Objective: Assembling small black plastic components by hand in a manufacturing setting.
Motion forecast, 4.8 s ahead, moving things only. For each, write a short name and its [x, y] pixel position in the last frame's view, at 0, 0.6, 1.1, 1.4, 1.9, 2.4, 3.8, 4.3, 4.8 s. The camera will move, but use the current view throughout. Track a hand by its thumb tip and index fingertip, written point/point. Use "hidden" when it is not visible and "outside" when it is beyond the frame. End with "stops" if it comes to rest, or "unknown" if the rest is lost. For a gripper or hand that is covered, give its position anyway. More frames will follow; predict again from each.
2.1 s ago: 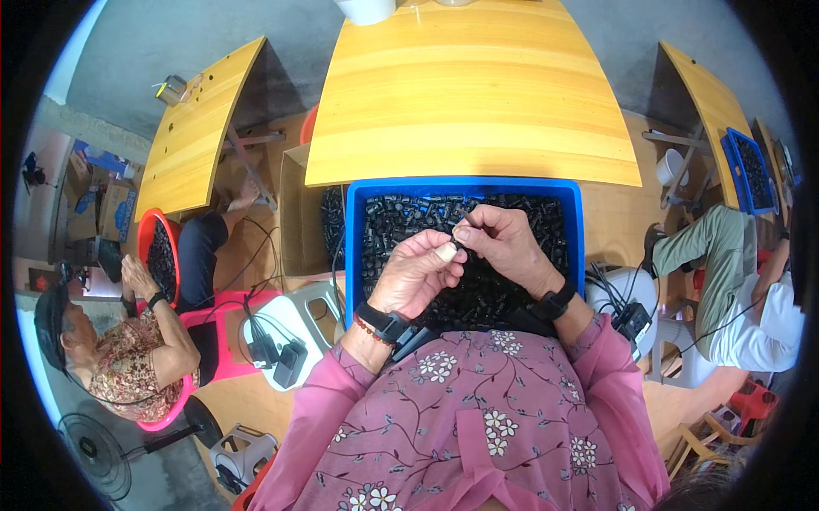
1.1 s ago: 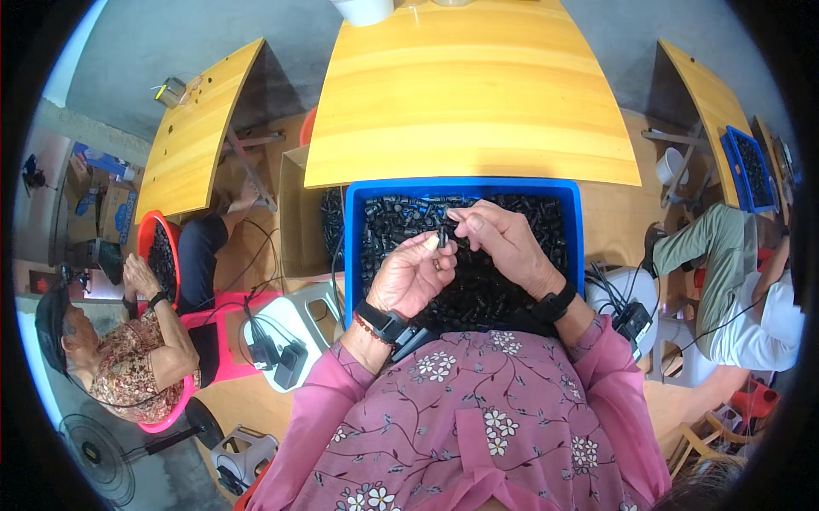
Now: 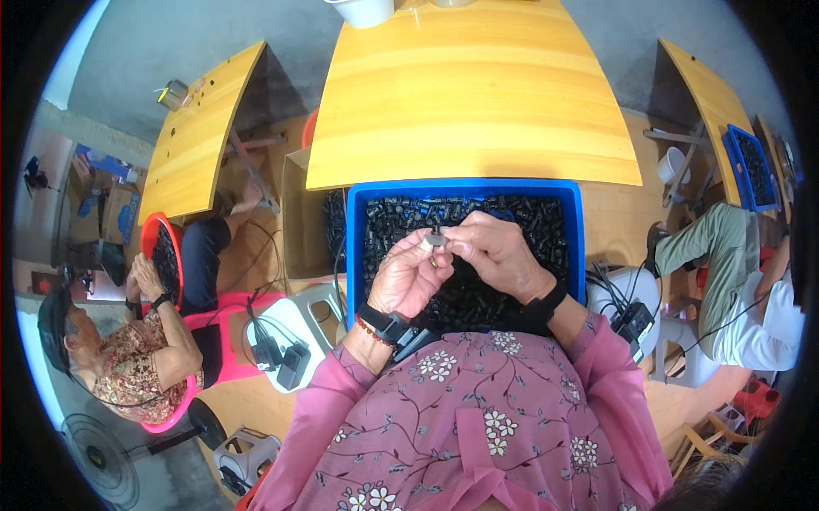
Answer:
small pink-handled knife: [445, 240] [443, 242] [442, 243] [445, 239] [446, 235] [486, 219] [472, 231] stops
small black plastic part: [436, 236] [436, 238] [434, 236] [435, 239] [438, 241] [334, 207] hidden hidden hidden
left hand: [428, 242]/[434, 237] [426, 244]/[431, 234] [424, 241]/[430, 234] [427, 242]/[434, 235] [427, 241]/[434, 237] [321, 212]/[331, 213] [434, 239]/[440, 239] [432, 240]/[439, 235] [440, 246]/[446, 239]
right hand: [457, 245]/[448, 232] [455, 247]/[448, 234] [453, 249]/[446, 234] [456, 245]/[449, 232] [457, 241]/[451, 230] [471, 224]/[473, 209] [460, 242]/[454, 228] stops

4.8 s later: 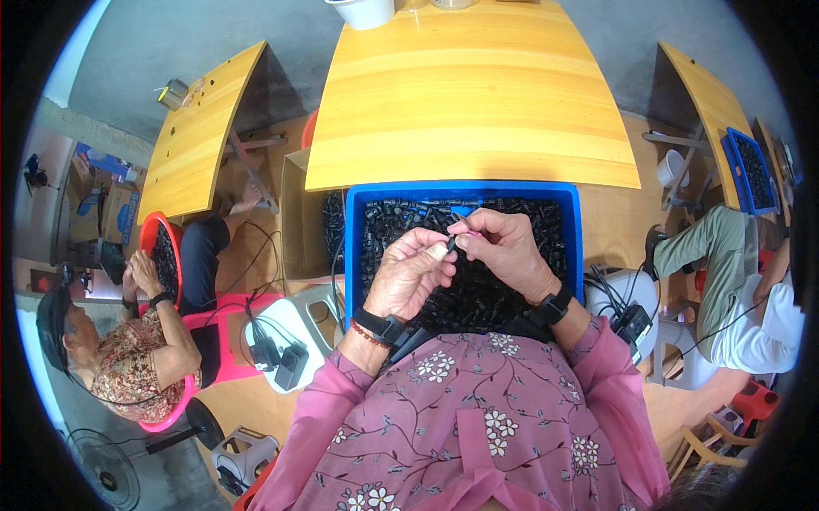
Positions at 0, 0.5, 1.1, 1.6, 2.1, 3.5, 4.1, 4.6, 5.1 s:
small pink-handled knife: [467, 229] [446, 235] [443, 241] [441, 245] [440, 247] [469, 233] [462, 241] [488, 216] [462, 239]
small black plastic part: [450, 244] [437, 234] [435, 237] [434, 238] [434, 239] [449, 252] [444, 247] [335, 207] hidden
left hand: [437, 246]/[443, 239] [425, 240]/[434, 231] [426, 245]/[430, 237] [424, 243]/[426, 237] [424, 246]/[426, 240] [437, 251]/[444, 249] [432, 246]/[444, 245] [323, 216]/[330, 212] [292, 217]/[303, 201]
right hand: [460, 240]/[456, 232] [457, 240]/[449, 228] [454, 245]/[447, 232] [452, 251]/[442, 234] [450, 252]/[441, 237] [460, 242]/[460, 245] [453, 248]/[449, 235] [481, 219]/[482, 214] [462, 244]/[472, 242]

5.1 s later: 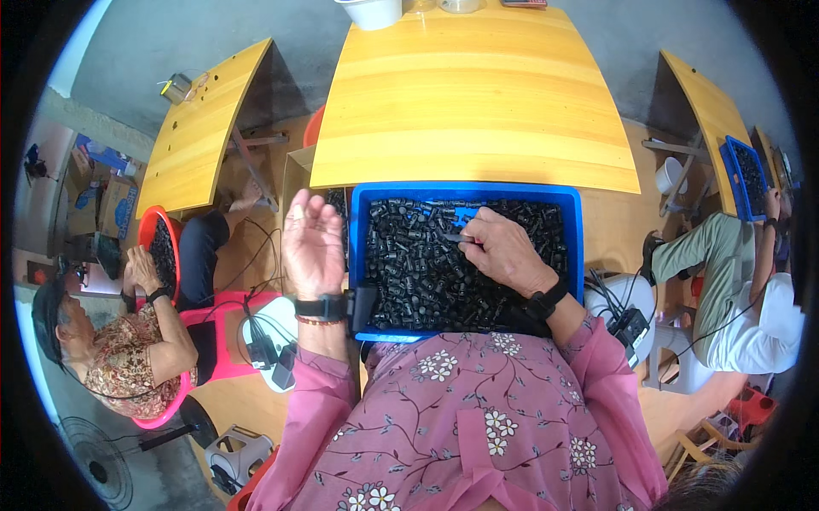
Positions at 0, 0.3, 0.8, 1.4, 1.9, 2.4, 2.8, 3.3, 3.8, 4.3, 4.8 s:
small pink-handled knife: [466, 239] [487, 216] [485, 227] [479, 237] [474, 231] [452, 243] [450, 247] [452, 254] [461, 250] [454, 254] [471, 236]
small black plastic part: hidden [465, 235] [452, 236] [449, 240] [452, 243] [439, 237] [441, 239] [444, 244] [453, 255] stops
left hand: [297, 212]/[309, 196] [418, 232]/[428, 226] [438, 236]/[445, 228] [439, 240]/[446, 232] [440, 243]/[446, 235] [428, 239]/[434, 229] [432, 246]/[432, 232] [430, 250]/[434, 240] [443, 256]/[443, 246] [436, 252]/[436, 243] [438, 248]/[442, 244]
right hand: [466, 243]/[475, 242] [470, 229]/[465, 229] [465, 240]/[460, 232] [456, 250]/[461, 246] [458, 242]/[464, 247] [458, 249]/[451, 235] [458, 252]/[452, 239] [461, 260]/[454, 245] [468, 259]/[462, 244] [463, 261]/[457, 246] [465, 247]/[461, 231]

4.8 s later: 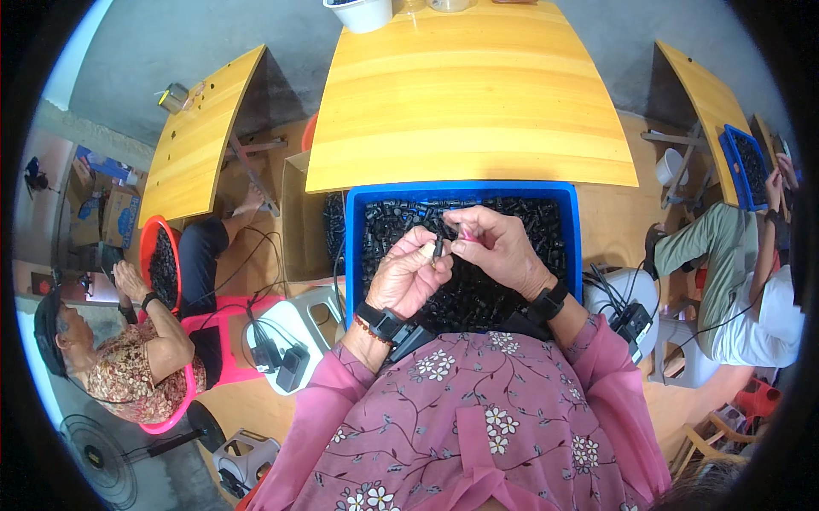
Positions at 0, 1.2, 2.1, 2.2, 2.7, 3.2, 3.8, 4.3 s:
small pink-handled knife: [461, 231] [464, 225] [475, 208] [486, 210] [465, 219] [467, 216] [475, 223] [469, 228]
small black plastic part: [439, 245] [446, 245] [404, 224] [355, 212] hidden hidden hidden hidden
left hand: [428, 244]/[431, 240] [434, 243]/[441, 244] [391, 228]/[392, 224] [343, 213]/[350, 211] [269, 221]/[273, 212] [398, 225]/[409, 212] [435, 243]/[434, 232] [434, 242]/[438, 239]
right hand: [455, 242]/[450, 226] [454, 241]/[452, 237] [467, 223]/[466, 224] [480, 213]/[479, 205] [469, 230]/[471, 221] [465, 225]/[470, 221] [452, 236]/[451, 240] [455, 238]/[450, 232]

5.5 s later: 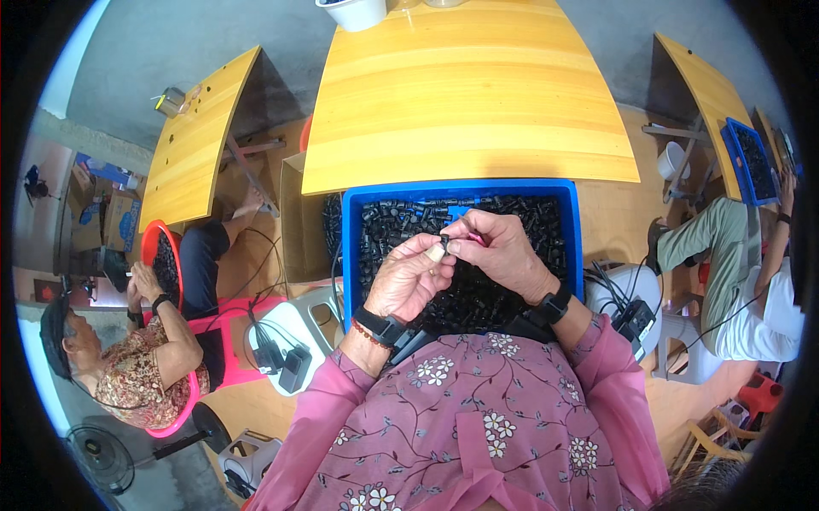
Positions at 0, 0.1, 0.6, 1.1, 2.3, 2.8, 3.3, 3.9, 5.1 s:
small pink-handled knife: [471, 233] [465, 231] [442, 245] [443, 235] [442, 242] [487, 212] [468, 230] [462, 236] [477, 221]
small black plastic part: [444, 243] [444, 243] [433, 237] [434, 241] [425, 238] hidden hidden hidden hidden
left hand: [432, 247]/[439, 243] [431, 245]/[438, 241] [422, 244]/[426, 238] [424, 242]/[423, 239] [416, 239]/[416, 241] [265, 222]/[274, 215] [345, 218]/[359, 199] [433, 240]/[439, 237] [440, 245]/[447, 240]
right hand: [452, 244]/[452, 237] [453, 242]/[451, 232] [449, 249]/[443, 234] [450, 243]/[443, 232] [453, 244]/[449, 234] [492, 220]/[497, 212] [456, 240]/[457, 231] [451, 246]/[455, 234] [460, 234]/[460, 231]

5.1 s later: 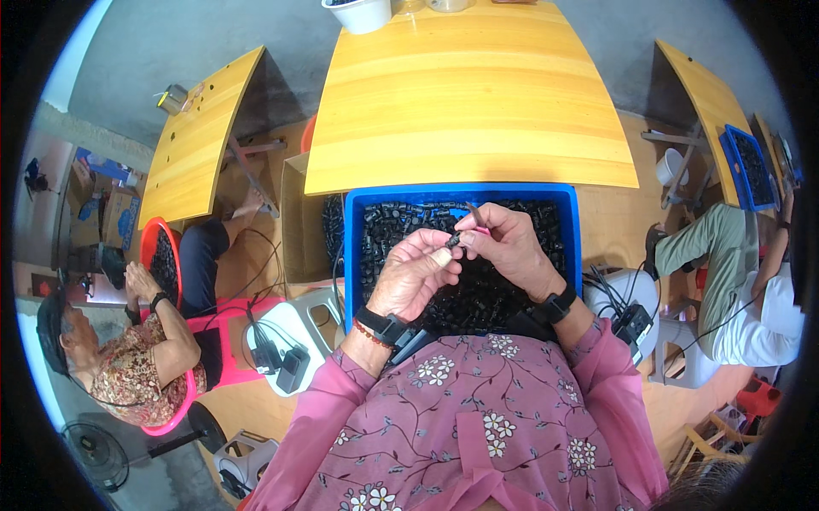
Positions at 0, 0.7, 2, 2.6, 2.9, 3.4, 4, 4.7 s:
small pink-handled knife: [480, 224] [468, 238] [489, 202] [499, 209] [449, 229] [475, 219] [452, 251] [467, 247]
small black plastic part: [453, 241] [443, 240] [411, 229] [282, 227] [291, 229] [302, 233] hidden hidden
left hand: [443, 247]/[450, 242] [434, 241]/[439, 233] [399, 233]/[403, 215] [274, 229]/[278, 227] [288, 231]/[290, 229] [298, 234]/[299, 232] [283, 210]/[289, 203] [435, 240]/[440, 242]
right hand: [463, 236]/[463, 233] [451, 248]/[459, 245] [492, 207]/[494, 199] [510, 217]/[510, 213] [449, 245]/[450, 235] [471, 226]/[469, 217] [459, 256]/[452, 250] [457, 252]/[455, 241]

